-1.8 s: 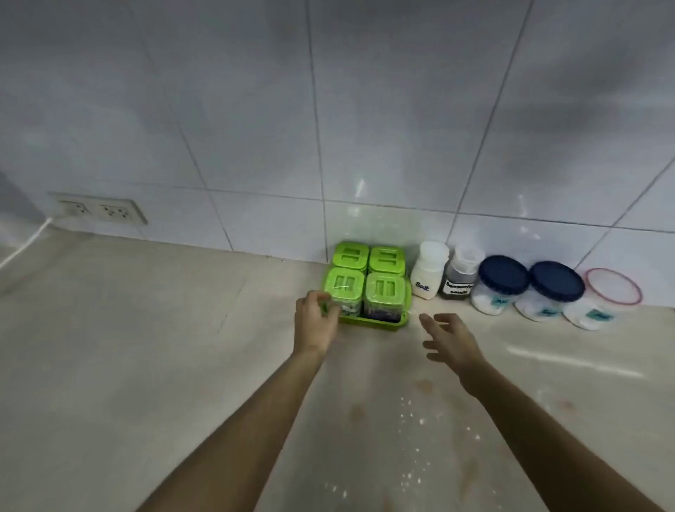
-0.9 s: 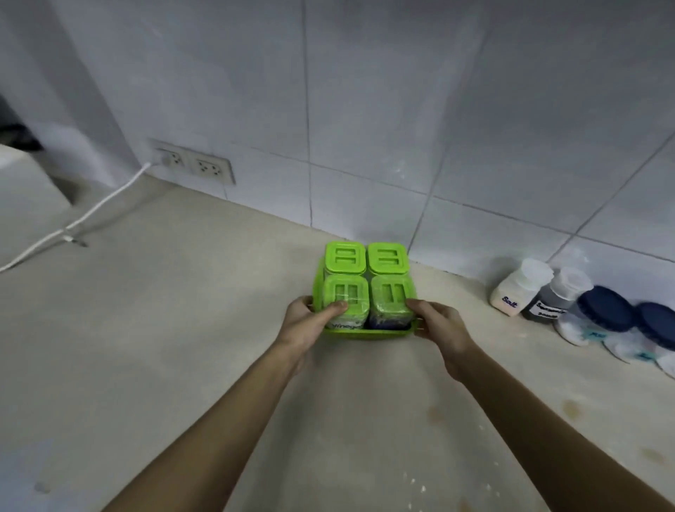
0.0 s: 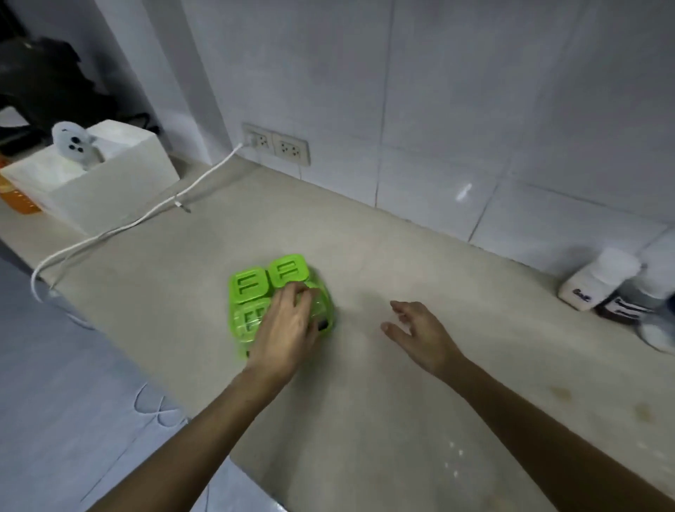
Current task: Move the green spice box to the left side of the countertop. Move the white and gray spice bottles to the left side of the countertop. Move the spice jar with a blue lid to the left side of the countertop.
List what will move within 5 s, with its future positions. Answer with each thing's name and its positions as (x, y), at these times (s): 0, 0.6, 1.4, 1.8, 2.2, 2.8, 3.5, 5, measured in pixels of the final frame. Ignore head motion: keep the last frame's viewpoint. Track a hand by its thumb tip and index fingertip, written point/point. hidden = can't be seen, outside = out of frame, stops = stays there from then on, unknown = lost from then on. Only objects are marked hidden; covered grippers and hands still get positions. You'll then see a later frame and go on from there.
white salt bottle: (596, 280) (596, 280) (516, 282) (365, 268) (327, 267) (337, 259) stops
gray spice bottle: (636, 298) (636, 298) (584, 291) (430, 259) (357, 261) (370, 255) stops
spice jar with blue lid: (660, 329) (660, 329) (660, 329) (660, 329) (660, 329) (660, 329) outside (344, 297)
spice jar with blue lid: outside outside outside outside outside outside outside (390, 293)
left hand: (311, 324)/(313, 292) (605, 308)/(627, 270) (528, 275)/(532, 243) (376, 261)/(368, 237) (337, 256)/(327, 237) (459, 289)/(455, 281) outside (356, 306)/(343, 288)
right hand: (383, 324)/(392, 304) outside (593, 282)/(594, 255) (432, 254)/(433, 227) (356, 253)/(352, 229) (551, 313)/(560, 291) outside (377, 308)/(397, 262)

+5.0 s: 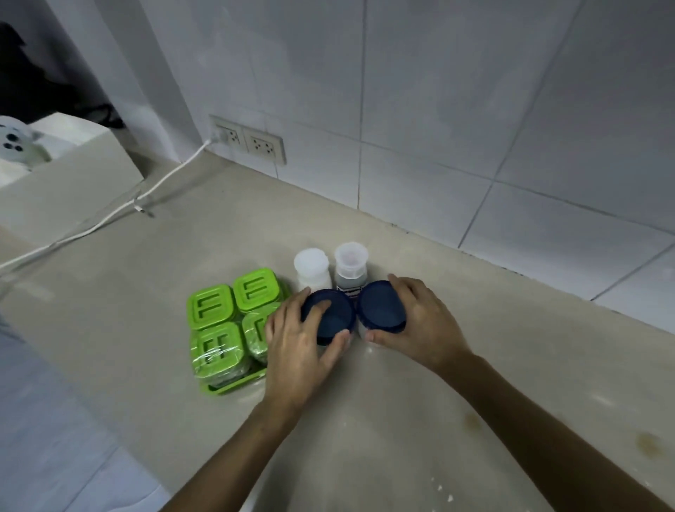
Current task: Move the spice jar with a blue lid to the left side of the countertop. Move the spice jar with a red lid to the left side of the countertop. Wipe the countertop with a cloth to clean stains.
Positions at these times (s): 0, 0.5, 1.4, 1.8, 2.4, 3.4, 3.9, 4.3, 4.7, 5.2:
spice jar with red-rimmed lid: outside outside outside (588, 383) (350, 367) (344, 364) stops
left hand: (341, 331)/(328, 307) (553, 451)/(563, 434) (660, 398)/(633, 364) (476, 415)/(468, 410) (318, 481)/(321, 466) outside outside outside outside outside
right hand: (366, 331)/(389, 276) (663, 447)/(654, 421) outside (567, 405)/(588, 360) (329, 399)/(349, 353) outside outside outside outside outside

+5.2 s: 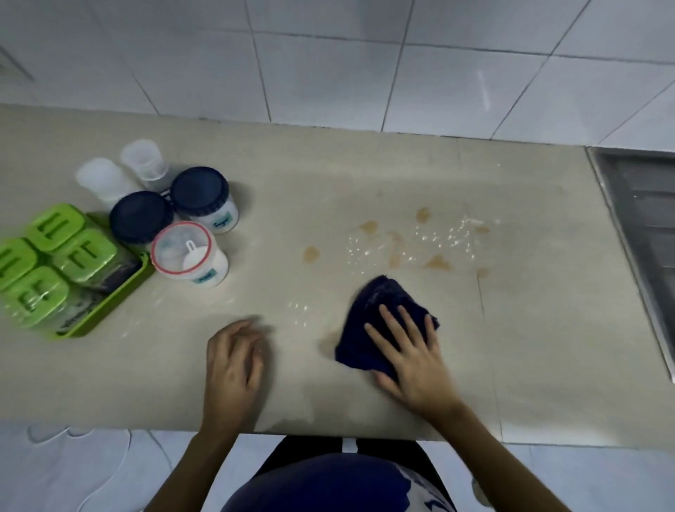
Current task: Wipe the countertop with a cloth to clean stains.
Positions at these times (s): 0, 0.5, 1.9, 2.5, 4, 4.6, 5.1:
dark blue cloth: (384, 326) (333, 303) (344, 267) (465, 253) (422, 232) (414, 239) (384, 202)
left hand: (257, 346)/(264, 332) (241, 334)/(225, 308) (239, 331)/(229, 314) (346, 312)/(335, 280) (343, 315)/(332, 284) stops
right hand: (375, 365)/(372, 321) (302, 343)/(314, 302) (324, 305)/(329, 271) (423, 269)/(437, 246) (414, 269)/(407, 243) (418, 273)/(399, 246) (371, 235)/(367, 207)

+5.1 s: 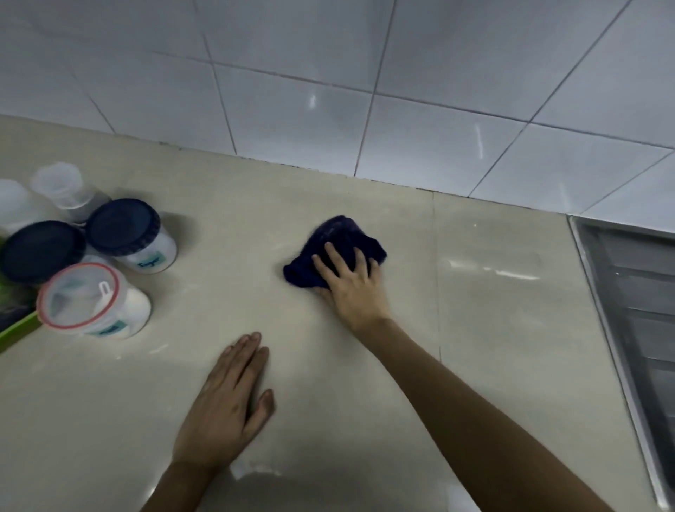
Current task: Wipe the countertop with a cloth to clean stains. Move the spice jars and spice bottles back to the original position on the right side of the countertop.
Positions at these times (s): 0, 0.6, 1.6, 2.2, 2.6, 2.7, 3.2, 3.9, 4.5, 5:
spice jar with red-rimmed lid: (94, 302) (94, 302) (94, 302) (94, 302) (94, 302) (94, 302) (94, 302) (254, 279) (483, 205) (486, 193)
dark blue cloth: (335, 253) (448, 323) (415, 397) (523, 429) (544, 437) stops
left hand: (272, 390)/(266, 347) (271, 390)/(264, 346) (308, 411)/(306, 372) (353, 454)/(348, 412) (267, 438)/(266, 411) (231, 433)/(233, 410) (85, 399)/(89, 384) (192, 366)/(196, 345) (354, 311)/(348, 292) (346, 312)/(337, 292)
right hand: (320, 288)/(321, 255) (412, 356)/(426, 329) (415, 469)/(423, 426) (506, 470)/(535, 444) (418, 433)/(442, 394) (337, 420)/(346, 377) (117, 376)/(118, 315) (221, 307)/(236, 258) (471, 204)/(500, 184) (471, 192)/(502, 172)

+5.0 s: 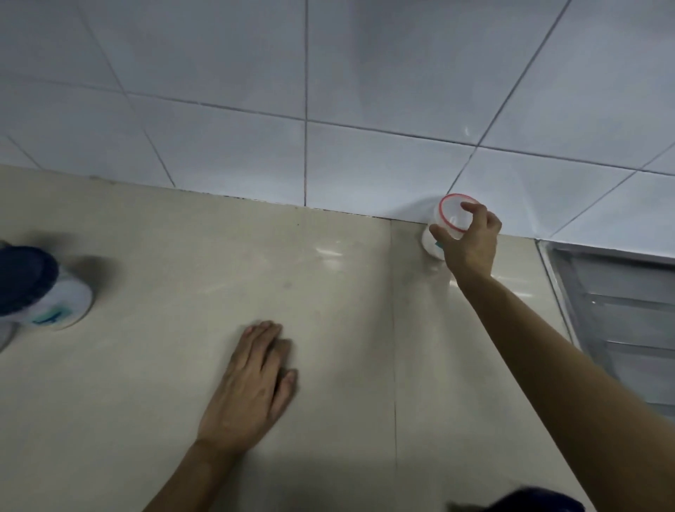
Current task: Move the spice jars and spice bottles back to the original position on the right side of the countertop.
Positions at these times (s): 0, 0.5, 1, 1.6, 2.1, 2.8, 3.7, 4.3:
white salt bottle: outside outside outside outside hidden hidden outside (80, 265)
gray spice bottle: outside outside outside outside hidden hidden outside (121, 247)
spice jar with blue lid: (5, 334) (5, 334) (58, 302) (250, 313) (348, 234) (360, 215) (357, 215) (354, 215)
spice jar with blue lid: (42, 287) (42, 287) (34, 285) (342, 258) (416, 223) (413, 215) (416, 217) (419, 219)
spice jar with red-rimmed lid: (451, 226) (466, 226) stops
left hand: (290, 370)/(282, 344) (120, 397)/(122, 369) outside (251, 331)/(228, 268) (384, 245)/(361, 201) (362, 232)/(349, 180) outside (20, 259)/(41, 214)
right hand: (431, 227)/(464, 205) (177, 353)/(185, 333) outside/(11, 256) (331, 278)/(357, 236) (401, 241)/(426, 210) (411, 245)/(419, 201) outside (113, 248)/(119, 210)

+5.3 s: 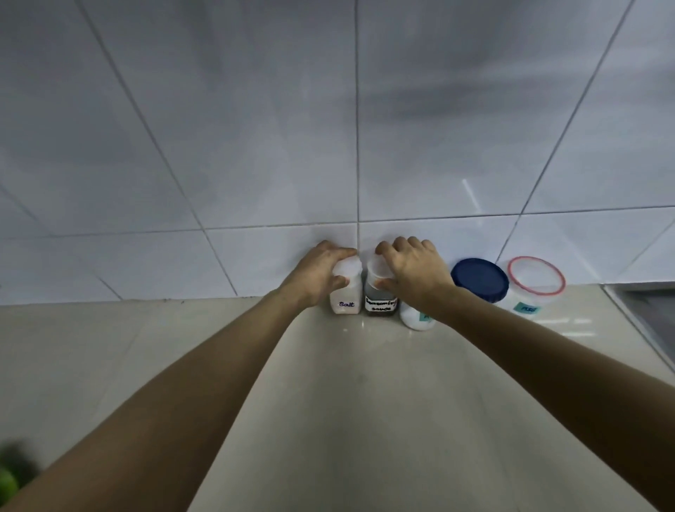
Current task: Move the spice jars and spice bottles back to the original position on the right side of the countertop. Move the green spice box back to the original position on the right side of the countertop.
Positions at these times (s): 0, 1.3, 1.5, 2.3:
green spice box with four containers: (6, 483) (18, 501) (48, 475) (298, 340)
white salt bottle: (346, 285) (365, 284) stops
gray spice bottle: (381, 286) hidden hidden (366, 293)
left hand: (347, 278)/(353, 249) outside outside (228, 369)/(232, 368)
right hand: (376, 274)/(384, 246) outside/(5, 495) outside/(49, 470) (297, 363)/(325, 358)

